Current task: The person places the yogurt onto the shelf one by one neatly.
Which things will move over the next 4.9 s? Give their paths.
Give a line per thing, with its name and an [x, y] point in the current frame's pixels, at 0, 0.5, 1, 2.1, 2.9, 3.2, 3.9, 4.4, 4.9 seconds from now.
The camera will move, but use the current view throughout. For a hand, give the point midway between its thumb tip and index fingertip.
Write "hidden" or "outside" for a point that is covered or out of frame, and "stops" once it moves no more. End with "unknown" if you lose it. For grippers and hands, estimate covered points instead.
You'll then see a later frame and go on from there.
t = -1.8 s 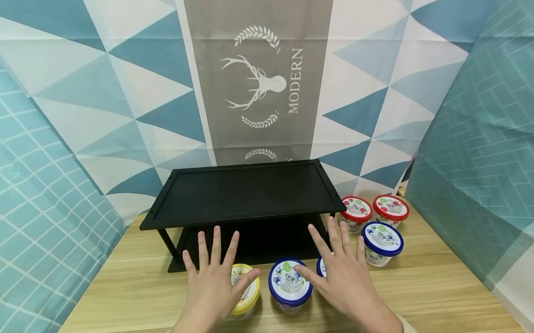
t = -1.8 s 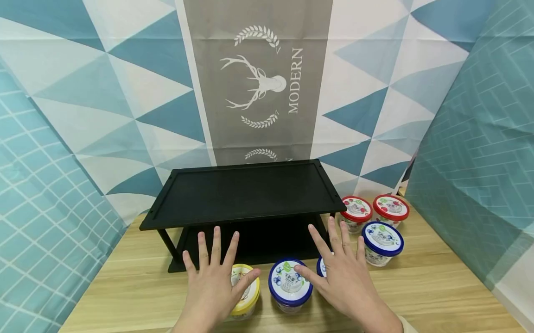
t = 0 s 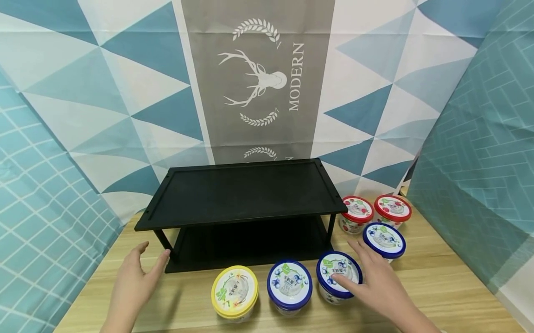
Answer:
yogurt cup with blue lid: [338, 278] [338, 278] [338, 278] [336, 273] [334, 271] [337, 267] [341, 257] [347, 249] [353, 243]
left hand: [148, 248] [138, 245] [144, 240] [149, 234] stops
right hand: [336, 258] [344, 274] [344, 281] [340, 282] [338, 280] [341, 276] [345, 261] [352, 255] [357, 249]

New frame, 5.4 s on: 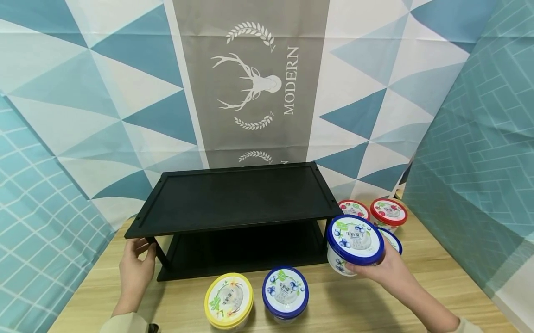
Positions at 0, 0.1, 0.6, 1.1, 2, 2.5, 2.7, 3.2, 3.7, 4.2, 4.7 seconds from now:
yogurt cup with blue lid: [354, 245] [355, 244] [361, 237] [366, 226] [358, 203] [349, 194] [344, 192] [336, 189] [331, 188] [325, 186] [318, 185]
right hand: [356, 248] [356, 247] [360, 239] [364, 228] [357, 202] [349, 193] [345, 191] [337, 186] [332, 185] [323, 183] [317, 183]

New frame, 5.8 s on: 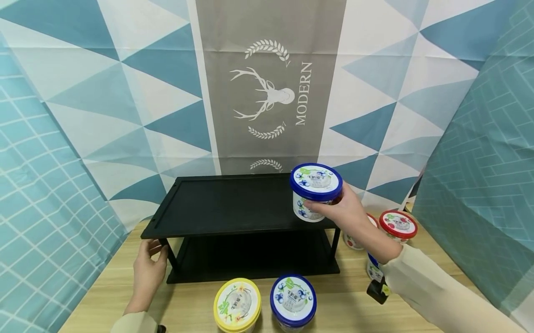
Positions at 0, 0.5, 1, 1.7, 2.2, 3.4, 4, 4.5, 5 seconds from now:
yogurt cup with blue lid: [315, 191] [307, 193] [300, 193] [292, 195] [286, 195] [268, 194] [261, 194] [255, 194] [248, 194]
right hand: [312, 189] [304, 190] [297, 190] [289, 194] [283, 193] [265, 192] [259, 191] [252, 191] [246, 191]

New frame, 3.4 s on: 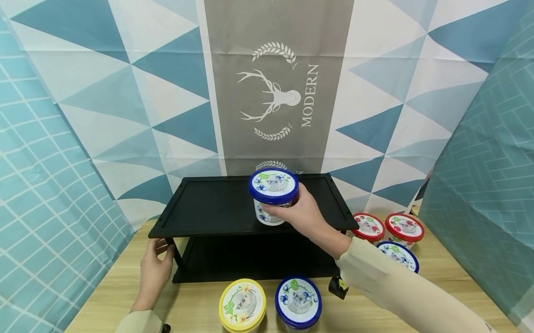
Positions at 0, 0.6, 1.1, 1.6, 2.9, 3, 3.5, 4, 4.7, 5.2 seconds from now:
yogurt cup with blue lid: [274, 195] [267, 194] [261, 195] [254, 194] [241, 195] [240, 195] [234, 195] [229, 195] [220, 195] [215, 196]
right hand: [271, 193] [265, 192] [258, 192] [252, 191] unknown

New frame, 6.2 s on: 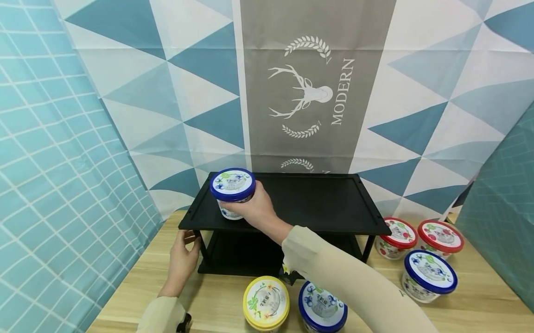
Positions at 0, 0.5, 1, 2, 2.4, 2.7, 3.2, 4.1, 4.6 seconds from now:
yogurt cup with blue lid: [234, 193] [230, 192] [227, 191] [223, 192] [222, 192] [219, 192] hidden hidden [216, 195]

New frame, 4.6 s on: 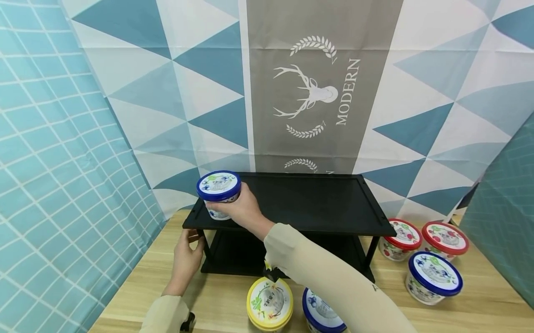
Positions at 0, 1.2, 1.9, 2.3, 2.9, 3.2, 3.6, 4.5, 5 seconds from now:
right hand: [216, 192] [227, 195] [242, 195] [252, 196] [272, 197] [283, 199] [297, 203] [325, 210] [344, 223]

